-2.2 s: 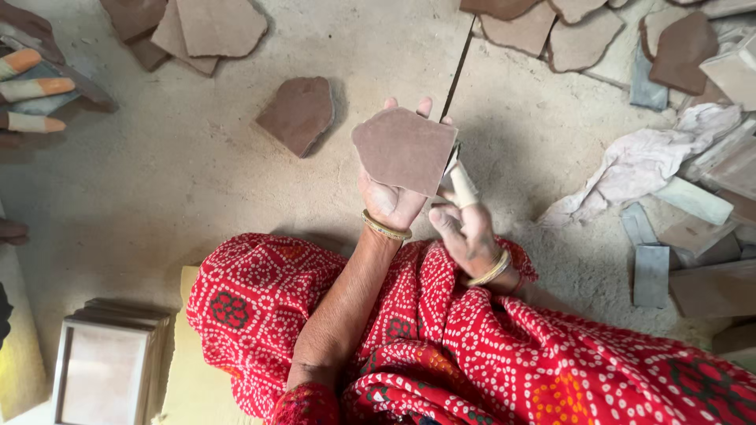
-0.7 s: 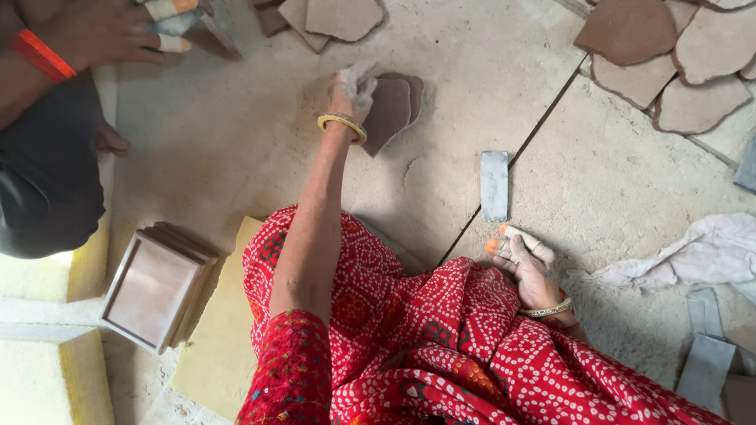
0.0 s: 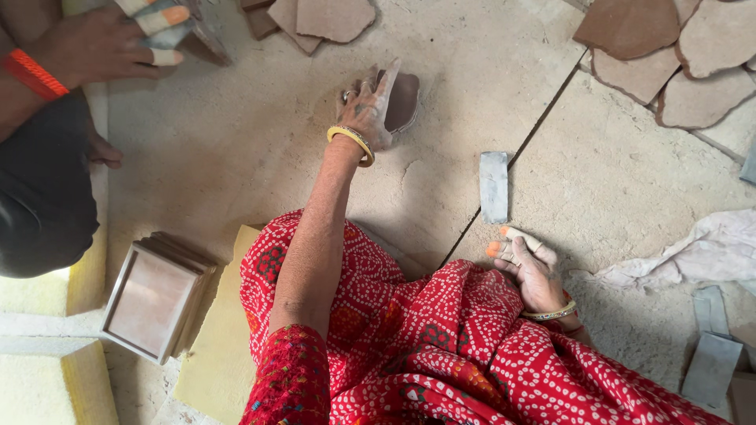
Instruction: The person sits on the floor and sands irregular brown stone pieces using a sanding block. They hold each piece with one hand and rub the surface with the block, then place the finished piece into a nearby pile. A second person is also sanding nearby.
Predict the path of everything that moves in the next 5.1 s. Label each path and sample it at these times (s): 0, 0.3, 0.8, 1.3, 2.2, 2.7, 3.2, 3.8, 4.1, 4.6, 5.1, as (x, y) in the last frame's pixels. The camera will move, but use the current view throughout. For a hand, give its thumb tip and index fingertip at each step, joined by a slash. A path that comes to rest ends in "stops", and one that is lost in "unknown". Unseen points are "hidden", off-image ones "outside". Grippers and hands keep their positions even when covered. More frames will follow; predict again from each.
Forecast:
mauve-brown stone piece: (396, 100) (393, 101) (379, 107) stops
reddish-brown stone piece: (627, 25) (627, 25) (627, 25) (627, 25) (627, 25) (627, 25) (620, 28) (538, 64) (438, 179) (478, 173) (529, 188)
blue-grey sanding block: (494, 187) (494, 187) (494, 187) (494, 187) (494, 187) (494, 187) (494, 187) (494, 187) (494, 187) (540, 206) (519, 236)
left hand: (391, 145)/(394, 63) (396, 144)/(400, 76) (460, 167)/(484, 121) (473, 187)/(508, 141) (471, 289)/(481, 280) (433, 223)/(426, 218) (566, 48)/(616, 0) (506, 124)/(476, 41) (439, 208)/(392, 152) (491, 200)/(445, 137) (516, 208)/(519, 181)
right hand: (520, 239)/(506, 229) (522, 239)/(509, 230) (528, 227)/(518, 219) (533, 222)/(521, 217) (504, 220)/(492, 210) (479, 236)/(477, 225) (457, 255)/(454, 249) (462, 247)/(484, 208) (471, 218)/(489, 192) (542, 218)/(552, 200) (534, 246)/(541, 227)

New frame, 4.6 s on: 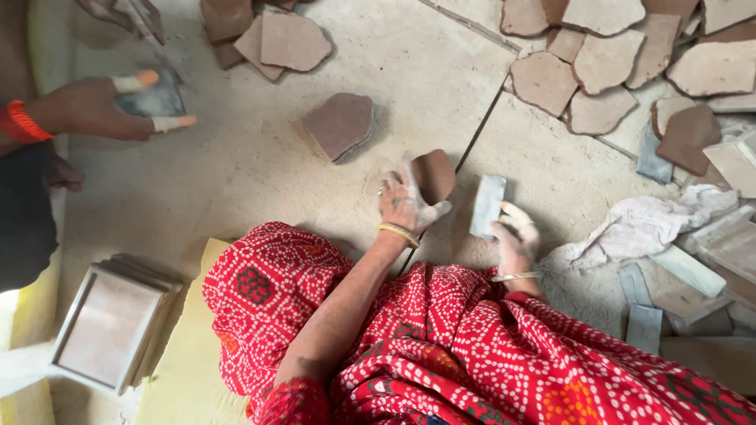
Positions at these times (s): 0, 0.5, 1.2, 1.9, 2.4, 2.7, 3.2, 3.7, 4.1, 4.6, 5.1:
reddish-brown stone piece: (431, 177) (479, 186) stops
blue-grey sanding block: (488, 207) (473, 234) (487, 220) (480, 227) (476, 202) (462, 205) (466, 193) (494, 186) (495, 198) (483, 205) (474, 211)
left hand: (447, 210)/(402, 155) (470, 216)/(470, 192) (425, 230)/(430, 176) (444, 246)/(446, 191) (443, 241)/(442, 188) (439, 237)/(432, 171) (441, 239)/(431, 170) (441, 238)/(446, 180) (437, 239)/(445, 186) (437, 244)/(440, 183) (468, 227)/(467, 169)
right hand: (494, 224)/(500, 207) (490, 250)/(494, 232) (482, 247)/(490, 237) (454, 264)/(467, 238) (451, 234)/(463, 221) (442, 240)/(453, 214) (453, 227)/(456, 212) (475, 242)/(479, 237) (469, 235)/(479, 232) (461, 248)/(470, 234) (471, 244)/(473, 216)

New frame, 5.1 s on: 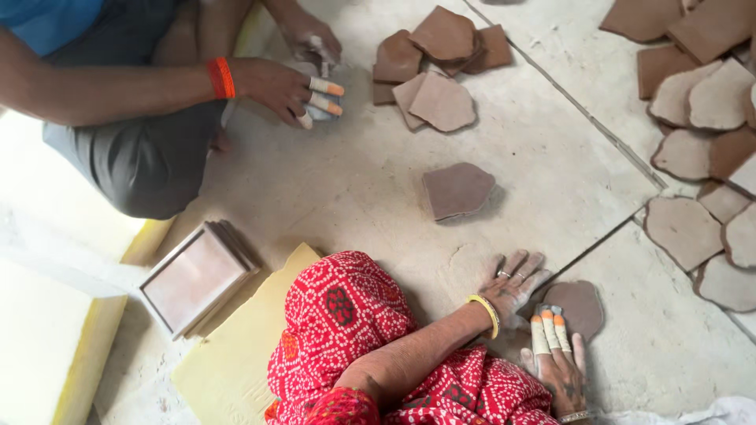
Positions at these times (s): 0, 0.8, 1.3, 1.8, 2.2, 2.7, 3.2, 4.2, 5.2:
blue-grey sanding block: (549, 323) (557, 317) (540, 299) (550, 295) (546, 313) (536, 333) (554, 285) (529, 325) (520, 317)
left hand: (527, 328)/(550, 270) (524, 336)/(549, 271) (493, 325)/(521, 264) (487, 318)/(513, 255) (488, 323)/(513, 257) (493, 328)/(514, 258) (486, 323)/(513, 253) (490, 327)/(510, 253) (493, 327)/(513, 257)
right hand: (525, 348)/(538, 320) (548, 338)/(549, 328) (515, 321)/(525, 305) (513, 318)/(533, 307) (514, 328)/(537, 319) (512, 343)/(536, 322) (509, 313)/(528, 300) (510, 342)/(521, 331) (493, 329)/(515, 301)

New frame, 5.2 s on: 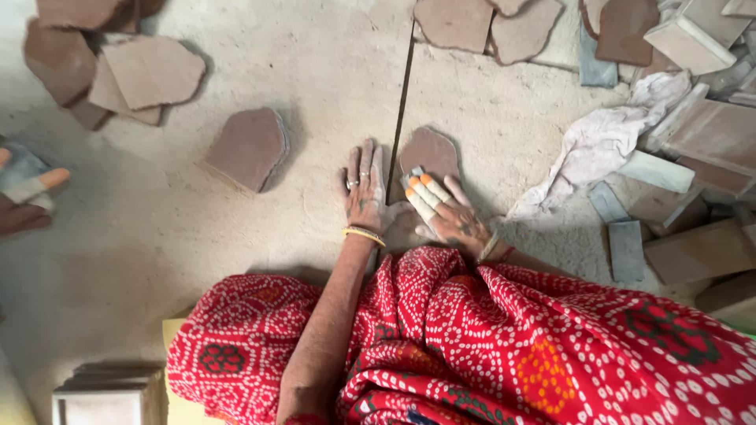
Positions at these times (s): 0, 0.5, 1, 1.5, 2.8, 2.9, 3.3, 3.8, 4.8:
reddish-brown stone piece: (428, 159) (428, 159) (436, 169) (435, 180) (431, 173) stops
blue-grey sanding block: (421, 188) (435, 147) (462, 185) (464, 174) (437, 141) (432, 154) (414, 164) (422, 170) (447, 182)
left hand: (411, 212)/(377, 146) (411, 214)/(377, 148) (414, 199)/(462, 136) (431, 214)/(397, 170) (417, 200)/(398, 179) (420, 198)/(402, 180) (405, 204)/(383, 186) (406, 203)/(382, 182) (411, 212)/(393, 170)
right hand: (411, 215)/(407, 180) (431, 190)/(439, 178) (462, 218)/(459, 188) (458, 210)/(464, 180) (437, 179)/(441, 158) (433, 189)/(431, 173) (414, 201)/(418, 179) (415, 203)/(420, 183) (441, 197)/(449, 175)

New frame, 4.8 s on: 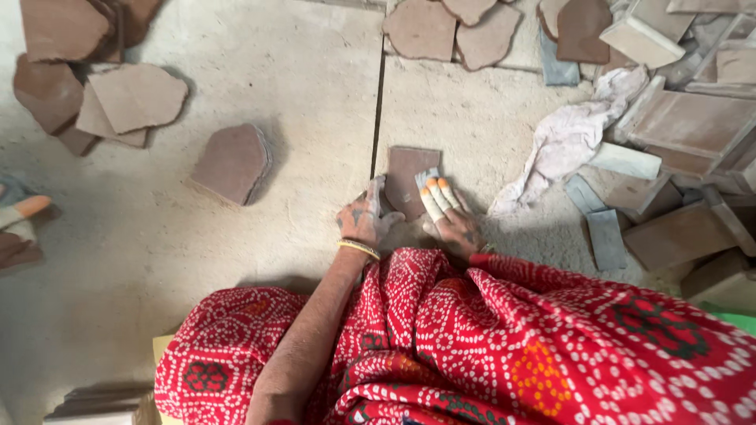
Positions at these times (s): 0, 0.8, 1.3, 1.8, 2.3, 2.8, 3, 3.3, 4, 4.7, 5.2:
blue-grey sanding block: (433, 189) (409, 189) (410, 159) (425, 158) (446, 156) (413, 174) (412, 197) (426, 172) (429, 162) (435, 165) (429, 209)
left hand: (400, 220)/(379, 181) (408, 214)/(379, 184) (404, 218)/(375, 189) (403, 218)/(375, 186) (399, 212)/(377, 184) (362, 195)/(349, 183) (363, 185)/(357, 172) (369, 187)/(379, 146) (394, 215)/(385, 153) (393, 212)/(369, 152) (403, 215)/(423, 152)
right hand: (428, 203)/(434, 182) (403, 216)/(398, 187) (408, 201)/(414, 176) (417, 197)/(419, 182) (428, 187)/(442, 170) (413, 205)/(415, 188) (422, 217)/(416, 203) (435, 215)/(426, 191) (426, 205)/(428, 183) (431, 209)/(434, 188) (438, 242)/(430, 215)

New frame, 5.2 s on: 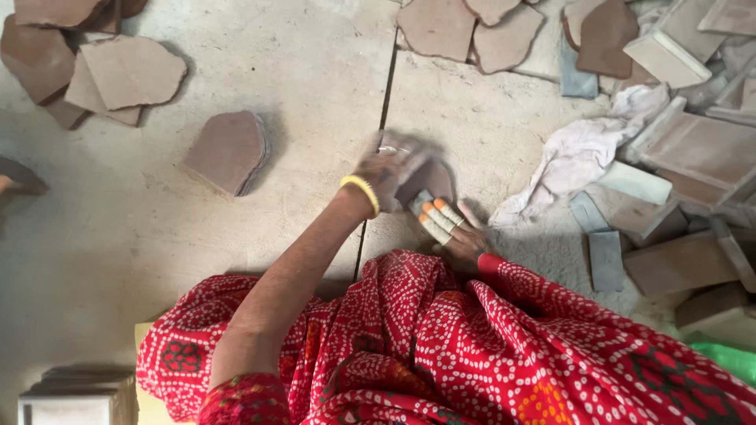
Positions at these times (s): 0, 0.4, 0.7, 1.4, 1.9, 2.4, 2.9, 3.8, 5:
reddish-brown stone piece: (424, 179) (399, 183) stops
blue-grey sanding block: (428, 209) (397, 204) (423, 171) (399, 160) (387, 175) (424, 149) (431, 178) (424, 169) (483, 139)
left hand: (401, 214)/(427, 151) (363, 221)/(338, 176) (364, 222)/(347, 190) (375, 210)/(347, 166) (378, 210)/(352, 168) (394, 204)/(378, 185) (396, 204)/(383, 187) (387, 163)/(383, 156) (441, 200)/(416, 178)
right hand: (434, 242)/(428, 215) (403, 239)/(400, 210) (412, 211)/(413, 191) (390, 199)/(392, 172) (385, 201)/(383, 174) (410, 188)/(416, 172) (424, 209)/(429, 183) (437, 197)/(435, 181) (468, 181)/(474, 164)

